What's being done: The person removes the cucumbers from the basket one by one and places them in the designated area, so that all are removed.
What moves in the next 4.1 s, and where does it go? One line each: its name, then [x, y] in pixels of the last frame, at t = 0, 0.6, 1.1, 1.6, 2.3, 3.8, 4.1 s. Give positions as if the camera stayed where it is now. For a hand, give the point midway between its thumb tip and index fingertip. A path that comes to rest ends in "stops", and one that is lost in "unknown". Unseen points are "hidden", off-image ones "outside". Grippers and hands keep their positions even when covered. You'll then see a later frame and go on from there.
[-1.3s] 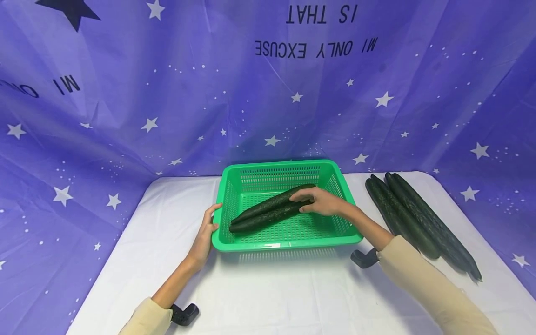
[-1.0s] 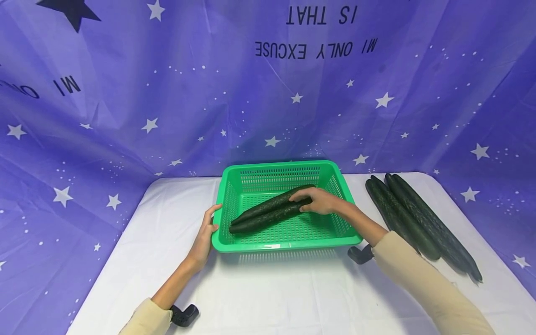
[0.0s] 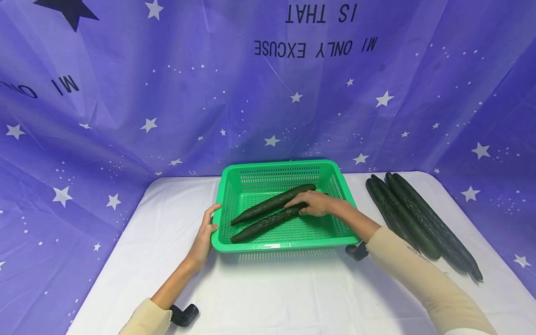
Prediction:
dark green cucumber: [275, 220] [274, 214] [277, 194] [304, 168] [386, 167] [438, 204] [438, 207]
right hand: [291, 212] [291, 207] [297, 190] [328, 170] [406, 176] [455, 215] [454, 216]

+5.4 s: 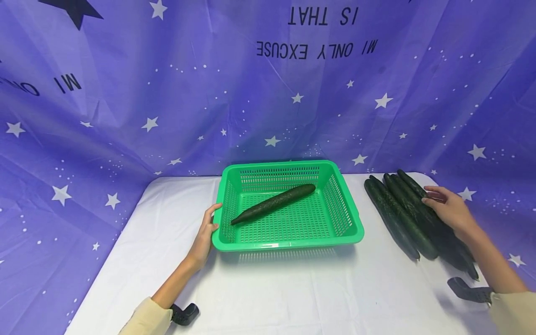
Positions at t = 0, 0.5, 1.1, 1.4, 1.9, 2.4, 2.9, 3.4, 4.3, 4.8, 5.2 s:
dark green cucumber: [274, 203] [274, 203] [274, 203] [274, 203] [274, 203] [274, 203] [272, 204] [272, 205] [276, 204] [278, 191] [285, 178]
right hand: [423, 194] [373, 181] [325, 176] [304, 179] [289, 182] [279, 194] [279, 200] [281, 201] [286, 201] [290, 188] [300, 176]

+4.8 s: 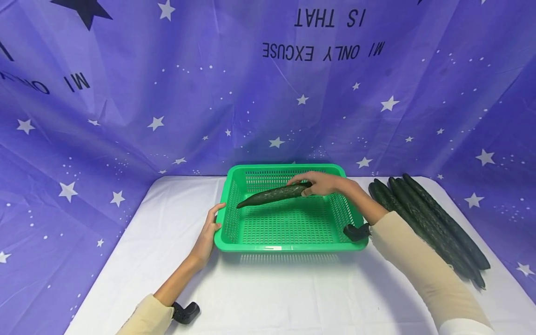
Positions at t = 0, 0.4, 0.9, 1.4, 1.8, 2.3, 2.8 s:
dark green cucumber: [281, 193] [288, 180] [315, 165] [368, 167] [420, 175] [450, 191] hidden
right hand: [294, 189] [303, 178] [332, 166] [381, 169] [428, 176] [457, 189] unknown

